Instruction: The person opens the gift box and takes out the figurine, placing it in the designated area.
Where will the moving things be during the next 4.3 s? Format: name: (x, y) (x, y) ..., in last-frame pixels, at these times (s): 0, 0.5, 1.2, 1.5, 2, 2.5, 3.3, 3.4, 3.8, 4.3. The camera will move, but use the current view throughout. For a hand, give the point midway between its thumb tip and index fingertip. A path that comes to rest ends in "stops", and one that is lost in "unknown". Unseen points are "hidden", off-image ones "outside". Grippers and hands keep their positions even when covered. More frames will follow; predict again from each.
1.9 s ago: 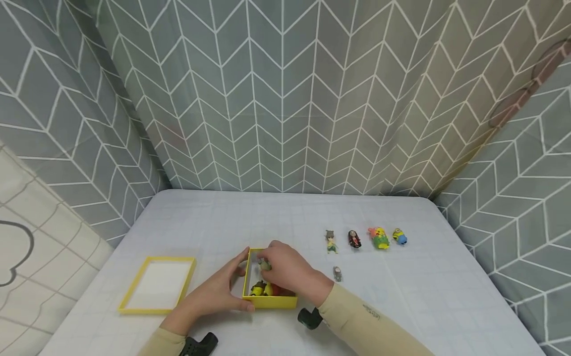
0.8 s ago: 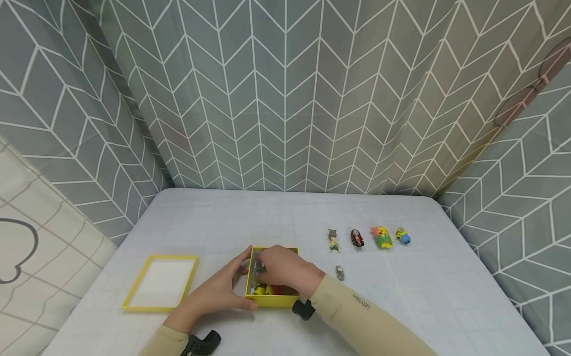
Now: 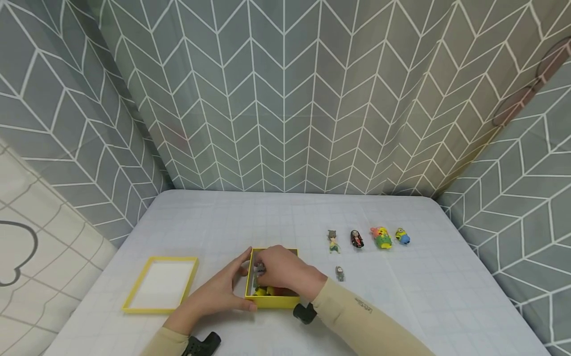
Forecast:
pale cream and grey figurine: (260, 269) (263, 262) (276, 253) (283, 256) (300, 255) (324, 262) (365, 265) stops
right hand: (254, 278) (261, 265) (267, 254) (274, 261) (294, 259) (319, 266) (361, 270) (363, 269) stops

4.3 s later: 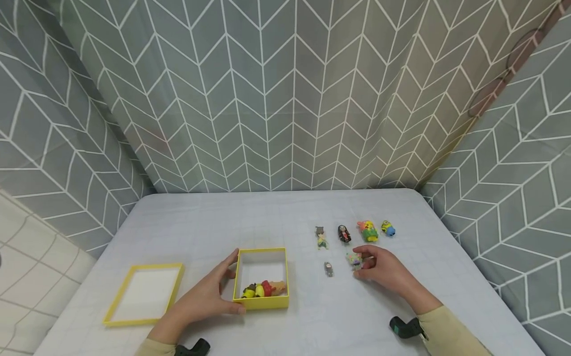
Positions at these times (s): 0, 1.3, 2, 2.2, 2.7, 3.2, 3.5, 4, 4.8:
right hand: (353, 265) (356, 262) (348, 251) (336, 256) (323, 267) (300, 271) (285, 269) (264, 274) (262, 294)

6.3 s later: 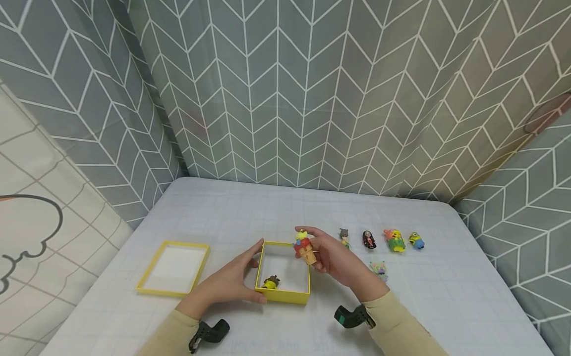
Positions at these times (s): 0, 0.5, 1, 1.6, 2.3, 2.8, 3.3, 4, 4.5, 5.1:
red and yellow ice cream cone figurine: (305, 248) (307, 246) (307, 247) (310, 244) (320, 245) (337, 249) (369, 255) (409, 262) (412, 271) (413, 273)
right hand: (301, 237) (300, 236) (302, 240) (305, 246) (315, 247) (334, 252) (365, 259) (405, 262) (410, 272) (410, 275)

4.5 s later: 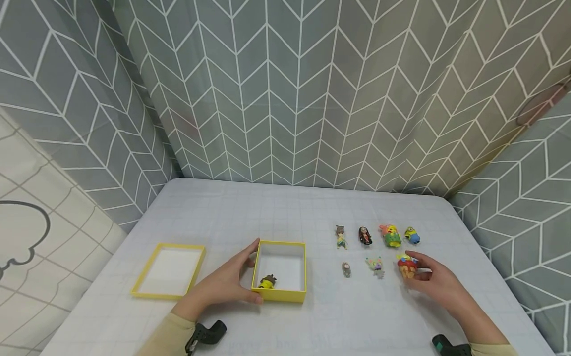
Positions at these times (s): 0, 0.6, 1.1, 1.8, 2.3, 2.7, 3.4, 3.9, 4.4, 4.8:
right hand: (406, 268) (406, 270) (406, 271) (409, 263) (401, 250) (374, 243) (318, 245) (287, 254) (268, 262) (257, 273)

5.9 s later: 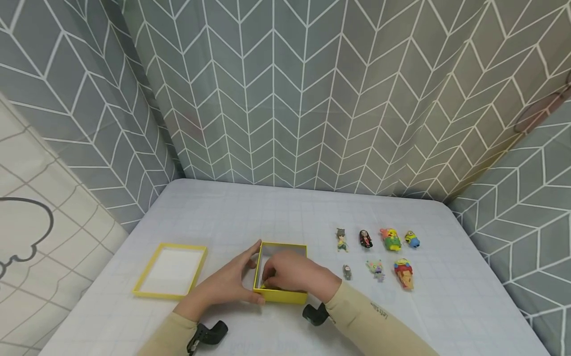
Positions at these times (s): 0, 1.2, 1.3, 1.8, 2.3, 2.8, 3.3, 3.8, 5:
yellow and dark brown minion figurine: hidden (267, 274) (268, 270) (268, 278) (269, 277) (270, 274) (274, 264) (283, 254) (367, 251)
right hand: (262, 288) (266, 278) (265, 275) (266, 269) (266, 285) (265, 283) (266, 273) (278, 260) (363, 253)

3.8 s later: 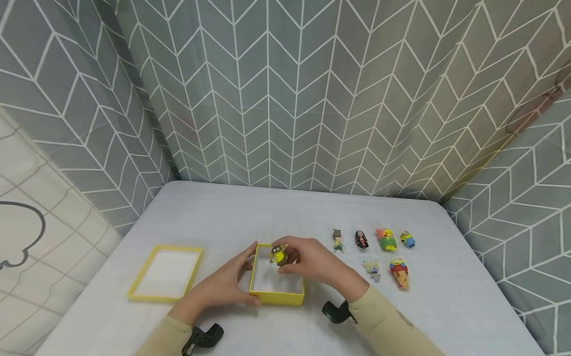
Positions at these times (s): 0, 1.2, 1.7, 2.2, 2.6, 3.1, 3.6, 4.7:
yellow and dark brown minion figurine: (279, 255) (363, 251) (390, 252) (418, 256) (420, 261) (422, 263) stops
right hand: (274, 261) (359, 253) (388, 255) (418, 257) (422, 265) (423, 266) stops

